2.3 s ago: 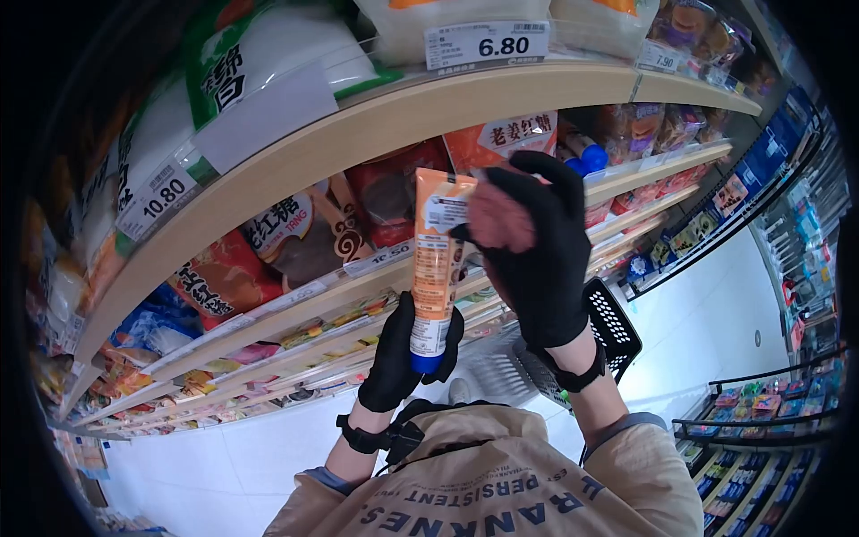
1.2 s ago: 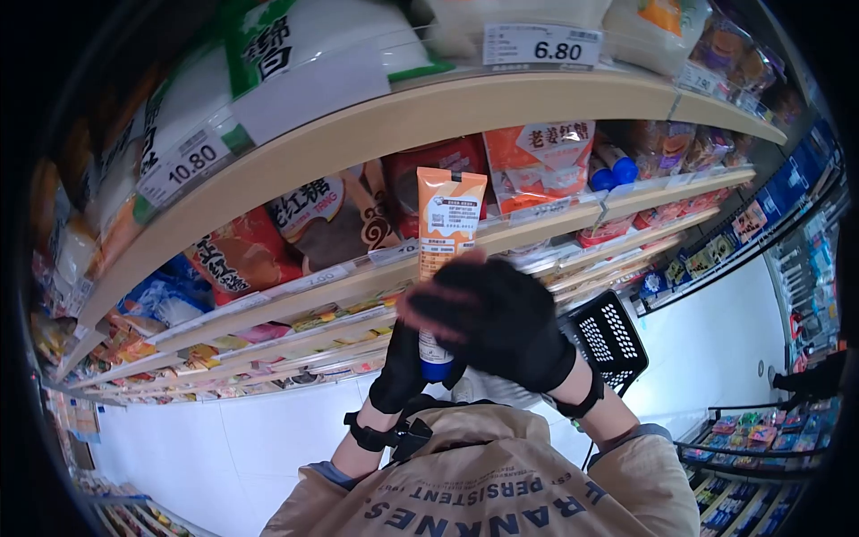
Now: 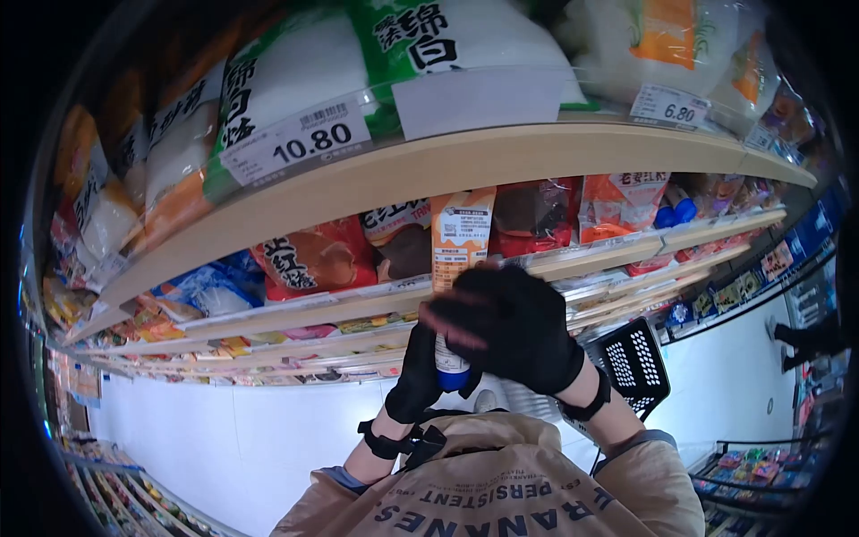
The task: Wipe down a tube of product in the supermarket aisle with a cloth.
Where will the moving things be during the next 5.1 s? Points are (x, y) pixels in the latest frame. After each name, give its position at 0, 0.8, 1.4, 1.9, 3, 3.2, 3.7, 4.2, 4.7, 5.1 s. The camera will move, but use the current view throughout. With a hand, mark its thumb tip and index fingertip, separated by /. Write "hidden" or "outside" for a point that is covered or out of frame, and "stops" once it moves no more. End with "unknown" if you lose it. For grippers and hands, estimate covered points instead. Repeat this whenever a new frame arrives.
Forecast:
orange tube with blue cap: (451, 275) (415, 299) (422, 297) (442, 300) (441, 291) (457, 311) (444, 302) (448, 303) (444, 337) (433, 329)
reddish-pink cloth: (454, 322) (399, 246) (425, 241) (447, 281) (411, 355) (477, 256) (441, 352) (442, 344) (494, 321) (448, 300)
left hand: (416, 310)/(467, 314) (378, 300)/(431, 318) (387, 293)/(439, 331) (395, 293)/(444, 307) (396, 299)/(446, 303) (416, 317)/(459, 344) (394, 299)/(458, 312) (394, 302)/(456, 324) (457, 361)/(457, 323) (445, 366)/(451, 346)
right hand: (448, 342)/(435, 329) (387, 255)/(380, 212) (409, 248)/(404, 208) (430, 312)/(410, 280) (408, 375)/(389, 352) (458, 287)/(450, 252) (417, 400)/(410, 383) (439, 368)/(423, 339) (483, 322)/(479, 288) (446, 314)/(440, 282)

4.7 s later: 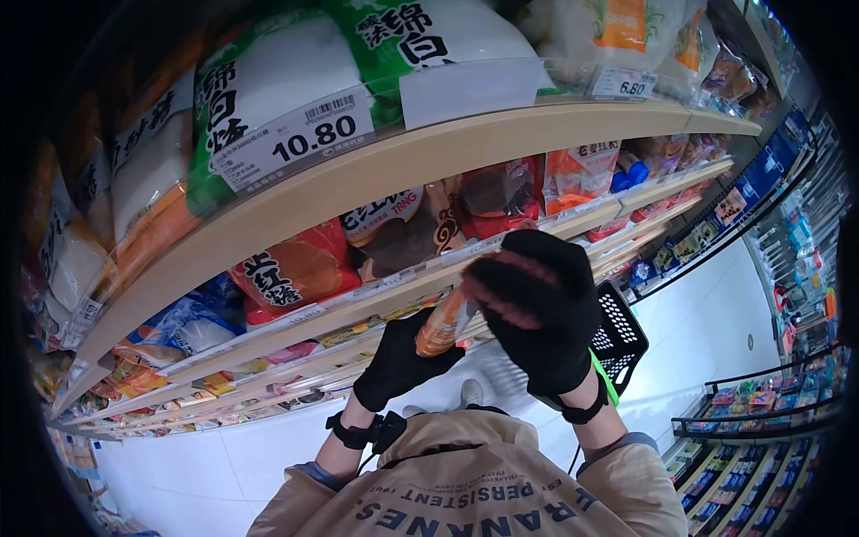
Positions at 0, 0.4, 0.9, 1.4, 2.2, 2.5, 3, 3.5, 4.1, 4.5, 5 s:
orange tube with blue cap: (443, 325) (430, 320) (451, 297) (448, 299) (412, 290) (381, 307) (428, 307) (419, 336) (418, 333) (418, 336) (419, 342)
reddish-pink cloth: (503, 291) (456, 282) (489, 334) (509, 254) (496, 302) (468, 357) (506, 328) (473, 315) (460, 308) (472, 289) (488, 297)
left hand: (461, 345)/(452, 309) (451, 353)/(451, 333) (452, 325)/(428, 284) (436, 320)/(446, 305) (420, 311)/(435, 300) (385, 328)/(401, 298) (453, 350)/(454, 337) (451, 338)/(429, 311) (451, 336)/(427, 307) (447, 335)/(422, 311) (443, 337)/(418, 313)
right hand: (490, 297)/(488, 262) (455, 297)/(448, 266) (465, 264)/(479, 245) (509, 234)/(529, 203) (479, 303)/(487, 276) (475, 335)/(464, 294) (484, 296)/(489, 259) (444, 326)/(455, 262) (457, 316)/(446, 292) (464, 310)/(456, 288) (476, 298)/(470, 272)

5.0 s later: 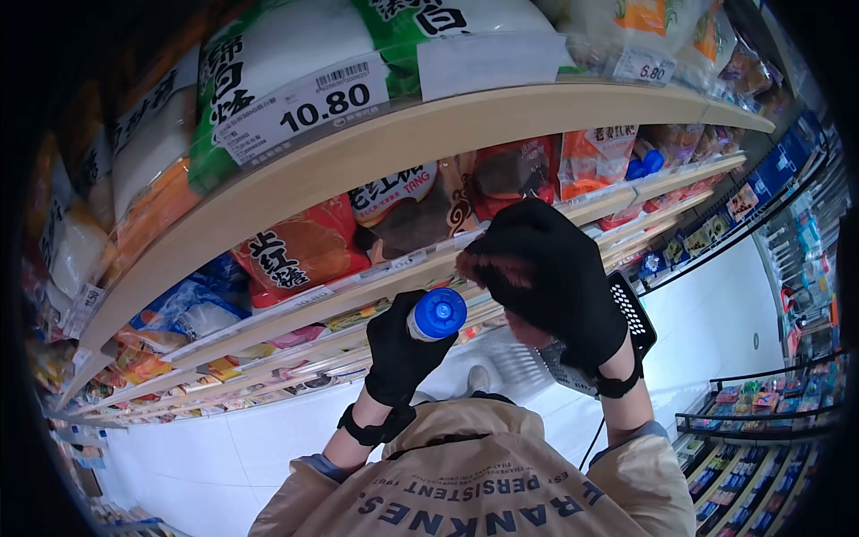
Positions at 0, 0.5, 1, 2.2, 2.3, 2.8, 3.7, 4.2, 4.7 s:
orange tube with blue cap: (428, 326) (433, 324) (433, 316) (433, 318) (426, 305) (459, 316) (438, 322) (453, 313) (471, 329)
reddish-pink cloth: (502, 279) (472, 288) (481, 283) (436, 297) (422, 333) (510, 285) (443, 288) (479, 257) (547, 285)
left hand: (453, 321)/(427, 296) (470, 328)/(453, 303) (470, 310)/(442, 288) (400, 288)/(463, 291) (394, 283)/(440, 287) (481, 327)/(441, 254) (472, 335)/(450, 279) (477, 339)/(450, 282) (488, 357)/(478, 303)
right hand: (489, 280)/(484, 252) (469, 294)/(459, 269) (442, 315)/(466, 240) (452, 307)/(441, 276) (439, 360)/(417, 346) (466, 265)/(512, 208) (458, 334)/(436, 315) (482, 310)/(465, 284) (519, 294)/(512, 246)

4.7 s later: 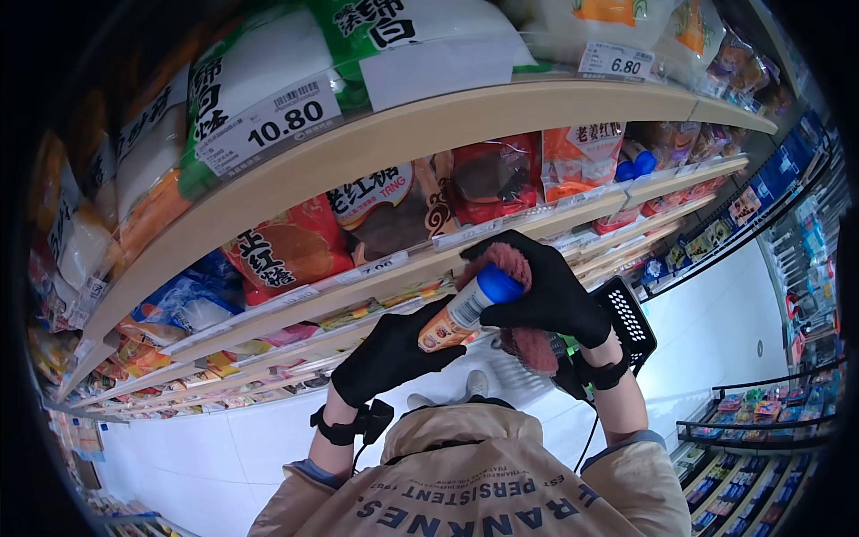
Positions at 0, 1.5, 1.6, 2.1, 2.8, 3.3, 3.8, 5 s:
orange tube with blue cap: (443, 330) (461, 266) (436, 269) (371, 275) (347, 334) (357, 299) (351, 296) (500, 275)
reddish-pink cloth: (517, 289) (522, 357) (523, 344) (369, 318) (301, 283) (336, 359) (345, 369) (535, 297)
left hand: (463, 359)/(455, 306) (448, 290)/(478, 276) (420, 291)/(457, 285) (340, 316)/(369, 286) (323, 344)/(364, 333) (335, 336)/(368, 314) (319, 329)/(354, 305) (491, 306)/(485, 255)
right hand: (487, 297)/(483, 249) (498, 352)/(496, 317) (514, 337)/(503, 310) (394, 366)/(356, 323) (322, 297)/(296, 263) (340, 390)/(319, 375) (344, 392)/(318, 375) (484, 253)/(516, 187)

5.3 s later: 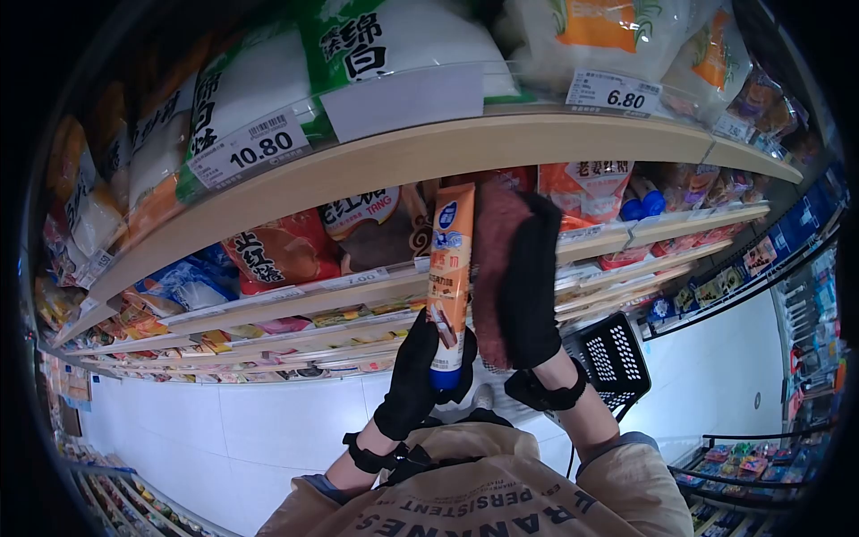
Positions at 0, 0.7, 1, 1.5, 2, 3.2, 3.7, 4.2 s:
orange tube with blue cap: (448, 286) (408, 282) (389, 309) (373, 324) (350, 317) (339, 304) (354, 297) (354, 322)
reddish-pink cloth: (493, 268) (401, 362) (373, 267) (374, 352) (353, 350) (303, 379) (309, 381) (377, 356)
left hand: (429, 325)/(453, 319) (393, 340)/(376, 283) (370, 372)/(358, 312) (361, 372)/(323, 322) (305, 368)/(338, 334) (307, 365)/(312, 321) (326, 343)/(333, 311) (296, 354)/(345, 339)
right hand: (493, 228)/(512, 200) (402, 387)/(387, 366) (388, 283)/(373, 244) (361, 332)/(394, 283) (339, 301)/(367, 267) (314, 390)/(291, 373) (319, 389)/(297, 379) (381, 344)/(373, 319)

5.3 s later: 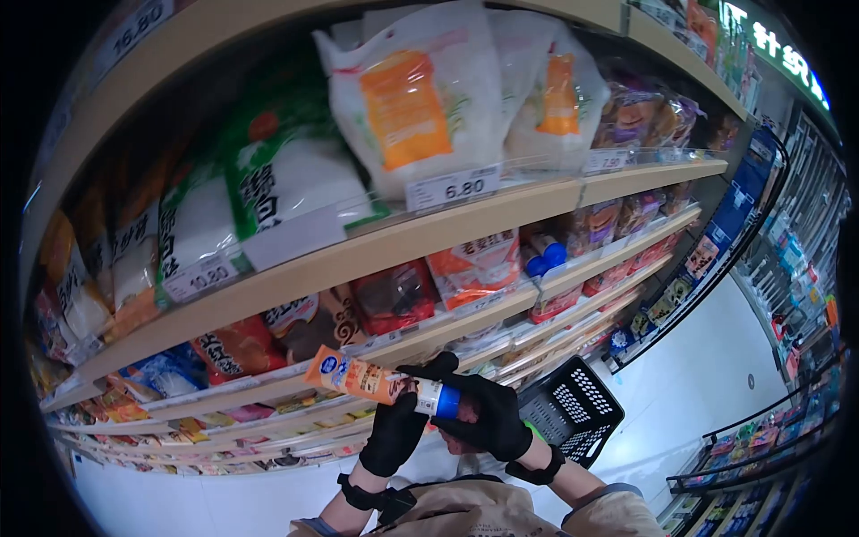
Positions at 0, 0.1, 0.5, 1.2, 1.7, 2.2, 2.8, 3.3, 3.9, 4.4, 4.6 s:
orange tube with blue cap: (381, 384) (405, 374) (512, 344) (556, 244) (555, 245) stops
reddish-pink cloth: (463, 423) (487, 409) (581, 376) (601, 260) (570, 282) (534, 349) (430, 379) (328, 442) (284, 474) (261, 471) (265, 475)
left hand: (411, 389)/(435, 363) (436, 380)/(458, 354) (508, 378)/(511, 356) (504, 358)/(519, 354) (494, 363)/(506, 359) (510, 353)/(519, 347) (438, 380)/(439, 376) (339, 441)/(342, 445) (281, 457)/(274, 473) (257, 465)/(269, 474) (260, 464)/(272, 479)
right hand: (437, 422)/(449, 376) (462, 412)/(472, 368) (548, 393)/(559, 357) (581, 281)/(585, 256) (563, 277)/(554, 252) (549, 335)/(551, 307) (462, 378)/(452, 363) (214, 117)/(216, 107) unknown

